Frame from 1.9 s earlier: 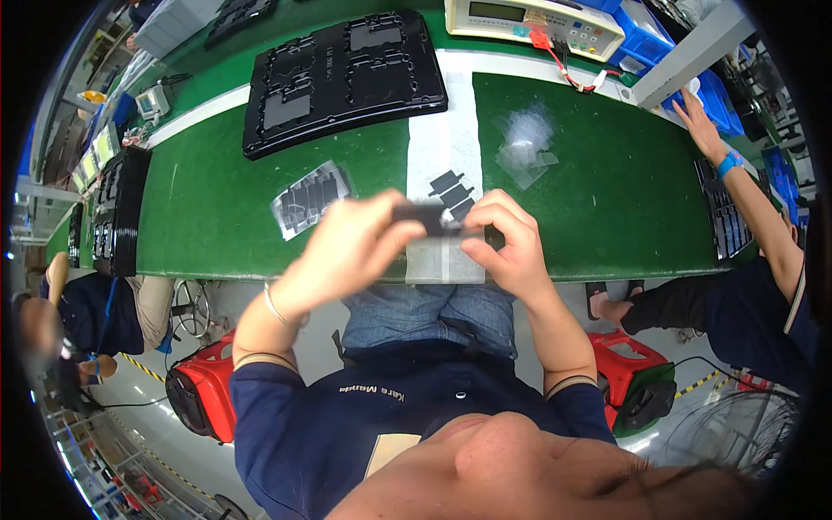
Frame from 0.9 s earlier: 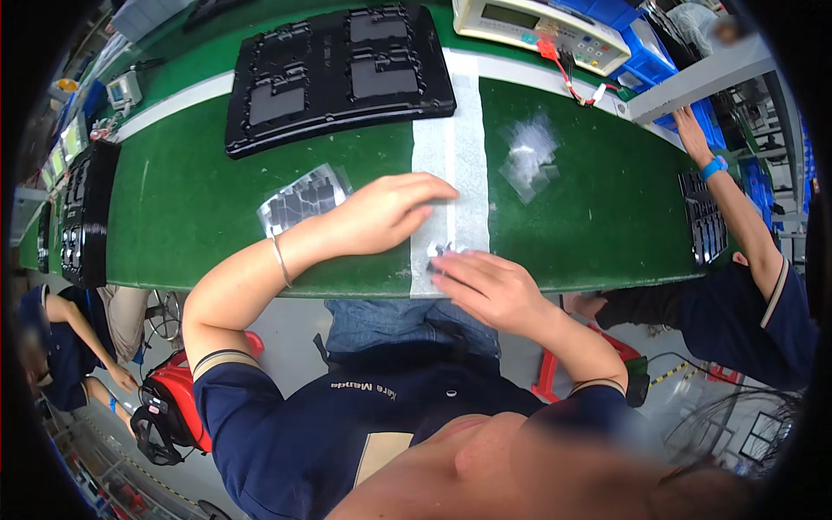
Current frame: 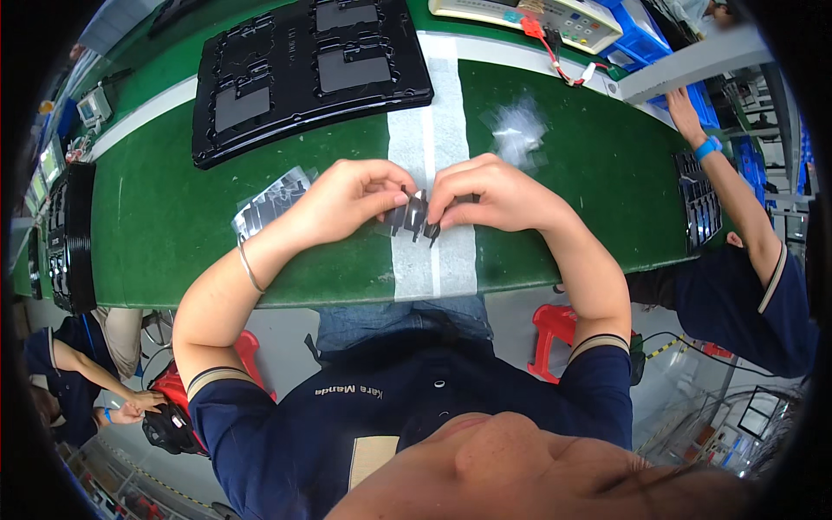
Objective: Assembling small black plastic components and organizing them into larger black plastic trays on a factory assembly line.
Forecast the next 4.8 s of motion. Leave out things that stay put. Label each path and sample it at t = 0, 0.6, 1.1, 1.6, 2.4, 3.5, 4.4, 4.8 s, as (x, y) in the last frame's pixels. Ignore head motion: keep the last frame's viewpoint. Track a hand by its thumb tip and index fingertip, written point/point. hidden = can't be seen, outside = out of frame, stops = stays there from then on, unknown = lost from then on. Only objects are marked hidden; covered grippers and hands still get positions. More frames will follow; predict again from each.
black L-shaped battery: (241, 105) (241, 105) (241, 105) (239, 108) (415, 205) (438, 250) (420, 201) (460, 180)
left hand: (403, 199)/(409, 195) (390, 212)/(387, 194) (226, 123)/(222, 86) (226, 101)/(218, 85) (395, 201)/(406, 221) (416, 242)/(419, 265) (400, 200)/(416, 208) (407, 292)/(428, 242)
right hand: (446, 223)/(434, 216) (488, 154)/(486, 143) (506, 138)/(499, 101) (492, 136)/(488, 115) (433, 197)/(434, 192) (457, 206)/(401, 176) (434, 201)/(417, 151) (487, 205)/(481, 190)

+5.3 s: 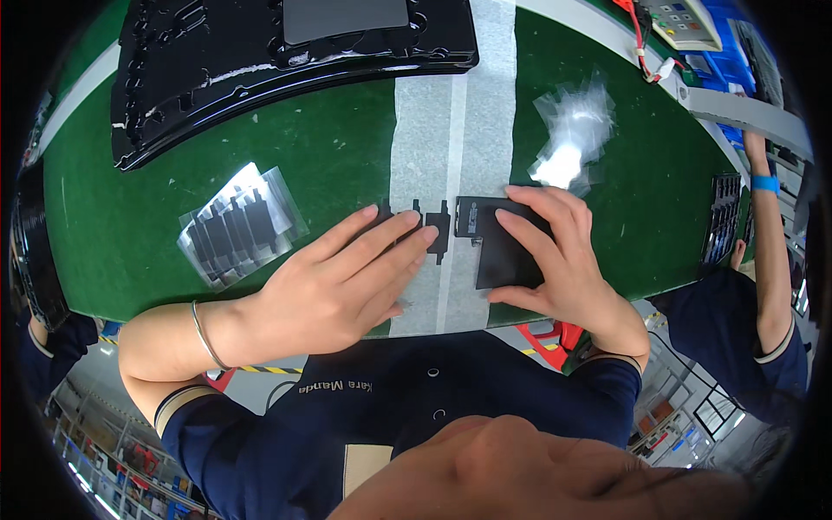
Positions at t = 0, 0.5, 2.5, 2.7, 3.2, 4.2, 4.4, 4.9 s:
black L-shaped battery: (504, 242) (495, 256) (489, 258) (492, 255) (495, 272) (394, 335) (407, 335) (434, 331)
clear strip with black adhesive tabs: (416, 230) (419, 236) (419, 237) (419, 231) (434, 209) (459, 240) stops
left hand: (379, 312)/(406, 258) (379, 312)/(406, 265) (383, 311)/(406, 267) (385, 303)/(405, 264) (399, 330)/(371, 344) (375, 335)/(326, 310) (387, 331)/(340, 335) (418, 336)/(406, 346)
right hand: (503, 295)/(499, 223) (496, 304)/(477, 247) (497, 307)/(479, 248) (495, 306)/(476, 255) (495, 254)/(499, 226) (434, 332)/(443, 309) (423, 323)/(435, 307) (423, 320)/(437, 316)

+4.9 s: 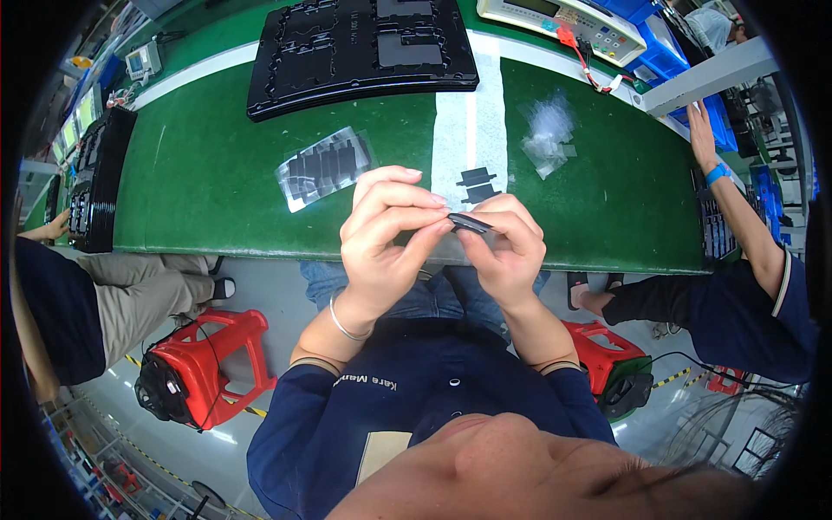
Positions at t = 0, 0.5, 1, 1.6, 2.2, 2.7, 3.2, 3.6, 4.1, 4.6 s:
black L-shaped battery: (462, 225) (461, 185) (448, 228) (456, 233) (461, 252) (471, 245) (455, 230) (461, 228) (458, 233) (457, 234)
left hand: (450, 225)/(441, 215) (513, 276)/(471, 194) (439, 242)/(415, 170) (438, 248)/(414, 197) (467, 260)/(453, 242) (456, 257)/(430, 217) (439, 241)/(426, 204) (433, 237)/(438, 216) (430, 239)/(446, 219) (433, 238)/(450, 223)
right hand: (454, 232)/(463, 216) (463, 209)/(477, 196) (459, 227)/(467, 216) (479, 217)/(487, 201) (480, 231)/(500, 223) (502, 222)/(500, 210) (487, 211)/(489, 203) (490, 218)/(495, 215) (477, 228)/(484, 211) (481, 229)/(486, 193)

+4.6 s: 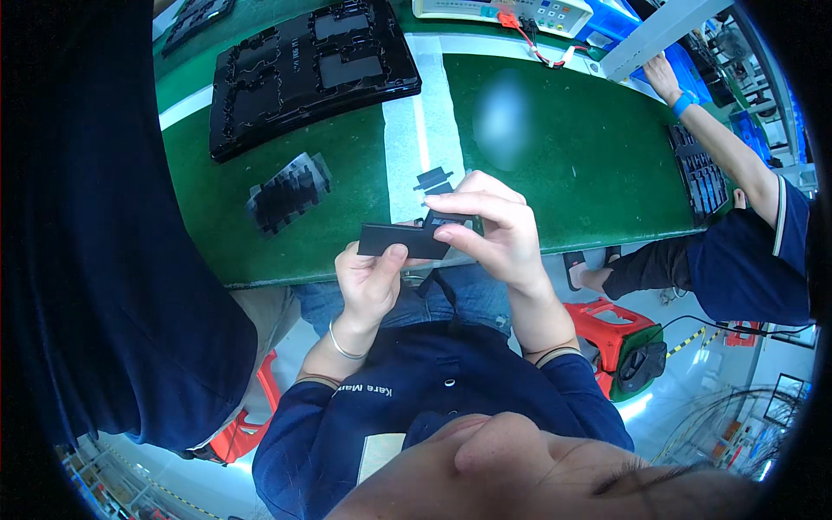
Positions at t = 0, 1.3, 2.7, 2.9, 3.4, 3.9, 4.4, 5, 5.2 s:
black L-shaped battery: (416, 239) (406, 230) (407, 236) (407, 238) (390, 233) (260, 100) (242, 108) (252, 107) (252, 107)
clear strip with black adhesive tabs: (435, 183) (435, 183) (435, 183) (435, 183) (435, 183) (430, 197) (416, 244) (397, 160) (406, 183)
left hand: (394, 246)/(410, 229) (383, 236)/(395, 219) (390, 244)/(401, 225) (394, 243)/(402, 226) (377, 243)/(384, 222) (255, 108)/(255, 91) (283, 139)/(267, 94) (403, 170)/(404, 159) (415, 189)/(415, 183)
right hand: (439, 230)/(435, 194) (450, 198)/(441, 194) (438, 200)/(434, 205) (429, 209)/(435, 213) (429, 210)/(422, 203) (439, 263)/(439, 210) (447, 270)/(442, 263) (414, 159)/(419, 148) (414, 182)/(423, 173)

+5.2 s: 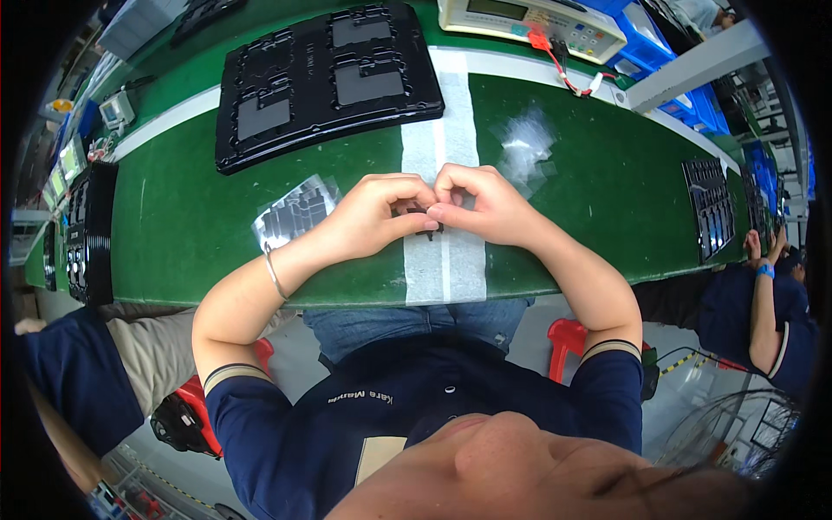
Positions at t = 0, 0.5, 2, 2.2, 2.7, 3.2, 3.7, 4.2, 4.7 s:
black L-shaped battery: (360, 31) (360, 31) (424, 213) (428, 221) (441, 255) (441, 241) (441, 224) (447, 236) (441, 261)
clear strip with black adhesive tabs: (424, 217) (425, 179) stops
left hand: (432, 222)/(433, 216) (397, 140)/(406, 98) (418, 216)/(417, 232) (424, 227)/(420, 247) (435, 239)/(410, 259) (427, 227)/(417, 250) (430, 226)/(419, 254) (434, 233)/(428, 256) (439, 245)/(410, 264)
right hand: (432, 216)/(441, 206) (510, 134)/(520, 100) (435, 205)/(435, 200) (438, 207)/(435, 201) (433, 203)/(443, 217) (441, 192)/(443, 208) (464, 199)/(433, 163) (451, 201)/(435, 194) (429, 217)/(456, 226)

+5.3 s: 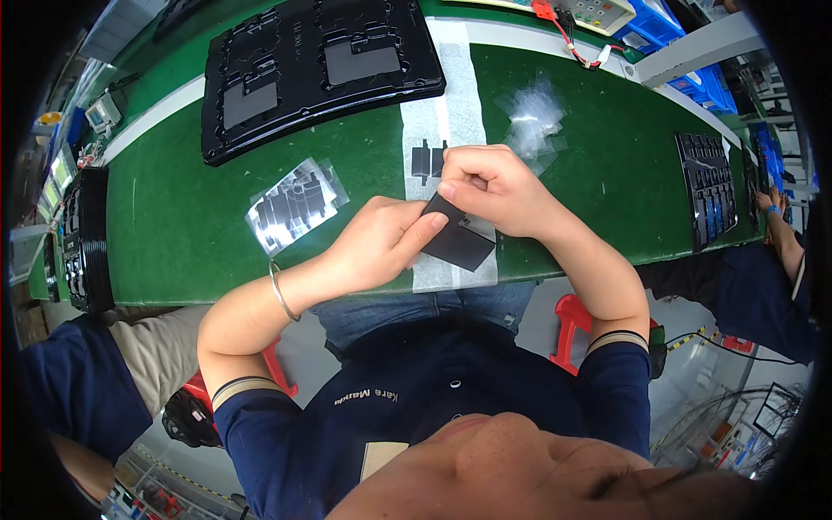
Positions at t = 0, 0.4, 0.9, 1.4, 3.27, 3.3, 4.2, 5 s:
black L-shaped battery: (454, 238) (447, 205) (447, 216) (445, 208) (443, 200) (443, 199) (499, 196) (498, 210)
left hand: (443, 217)/(425, 242) (429, 199)/(428, 228) (435, 210)/(443, 230) (430, 199)/(429, 230) (429, 201)/(440, 218) (430, 202)/(441, 217) (407, 243)/(429, 189) (407, 258)/(431, 209)
right hand: (441, 191)/(456, 199) (463, 165)/(443, 150) (452, 212)/(426, 169) (448, 207)/(422, 165) (454, 209)/(434, 147) (455, 209)/(435, 146) (505, 252)/(502, 218) (515, 252)/(487, 195)

